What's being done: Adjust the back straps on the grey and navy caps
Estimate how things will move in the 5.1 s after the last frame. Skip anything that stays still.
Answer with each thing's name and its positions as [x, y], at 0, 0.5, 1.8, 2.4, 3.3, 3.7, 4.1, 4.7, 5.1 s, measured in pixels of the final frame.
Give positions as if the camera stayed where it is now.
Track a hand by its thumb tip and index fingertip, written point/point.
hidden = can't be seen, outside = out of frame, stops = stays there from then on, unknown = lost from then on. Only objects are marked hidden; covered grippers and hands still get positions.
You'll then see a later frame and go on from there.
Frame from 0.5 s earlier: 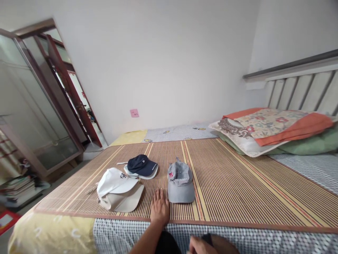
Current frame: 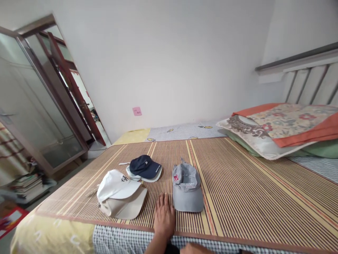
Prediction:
grey baseball cap: [187, 187] [187, 187] [191, 185] [187, 171] [192, 182] [191, 177] stops

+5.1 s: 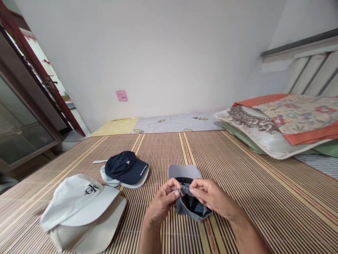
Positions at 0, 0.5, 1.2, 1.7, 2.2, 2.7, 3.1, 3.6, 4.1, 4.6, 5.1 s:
left hand: [181, 191]/[179, 191] [182, 192]/[181, 193] [183, 192]/[182, 196] [185, 190]/[184, 193] [185, 186]/[182, 189] [189, 191]/[183, 194] [187, 189]/[184, 192] [186, 187]/[184, 191] [192, 193]/[188, 187] [194, 190]/[189, 185] [197, 191]/[194, 186]
right hand: [188, 189]/[193, 196] [185, 190]/[187, 195] [187, 193]/[189, 197] [187, 186]/[186, 187] [190, 182]/[187, 183] [190, 177]/[190, 183] [193, 180]/[190, 187] [191, 185]/[188, 187] [196, 186]/[193, 190] [198, 183]/[193, 184] [201, 183]/[196, 185]

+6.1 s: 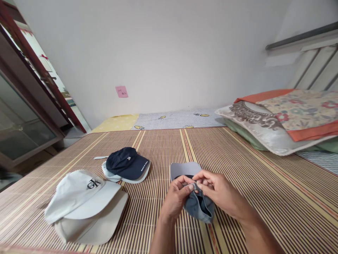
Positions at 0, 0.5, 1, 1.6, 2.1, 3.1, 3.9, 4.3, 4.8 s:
left hand: [195, 186]/[194, 186] [195, 186]/[192, 186] [192, 185]/[190, 183] [195, 187]/[190, 186] [189, 181]/[189, 185] [190, 185]/[188, 190] [187, 185]/[185, 189] [179, 184]/[179, 189] [171, 184]/[174, 181]
right hand: [198, 183]/[193, 184] [196, 181]/[192, 180] [195, 183]/[196, 184] [196, 185]/[197, 191] [200, 182]/[199, 187] [195, 181]/[196, 188] [203, 178]/[203, 183] [208, 180]/[201, 180] [215, 178]/[207, 174]

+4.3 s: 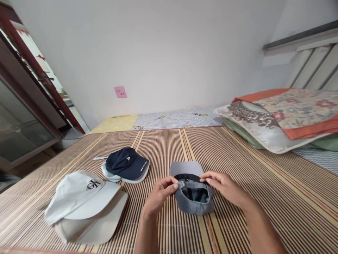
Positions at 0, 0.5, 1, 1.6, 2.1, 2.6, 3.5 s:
grey baseball cap: [191, 188] [193, 193] [193, 194] [192, 195] [194, 198] [198, 201] [195, 199]
left hand: [178, 183]/[178, 188] [170, 184]/[174, 181] [175, 188]/[179, 189] [169, 174]/[170, 175] [170, 172]/[177, 173] [171, 171]/[180, 173] [173, 172]/[176, 173]
right hand: [206, 178]/[200, 179] [213, 176]/[206, 173] [204, 184]/[198, 185] [209, 175]/[206, 177] [210, 173]/[205, 174] [218, 167]/[202, 168] [210, 171]/[211, 170]

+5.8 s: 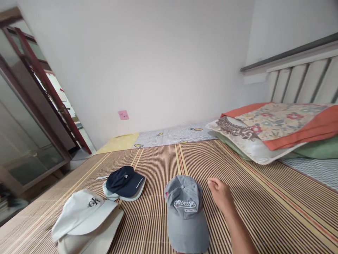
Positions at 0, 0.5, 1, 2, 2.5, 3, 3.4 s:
grey baseball cap: hidden hidden [188, 196] [203, 155] [203, 153] stops
right hand: [209, 181]/[207, 181] [219, 179]/[216, 179] [225, 177]/[222, 177] [226, 176]/[222, 176] [222, 177]/[219, 176] [221, 177]/[217, 177] [213, 185]/[211, 188]

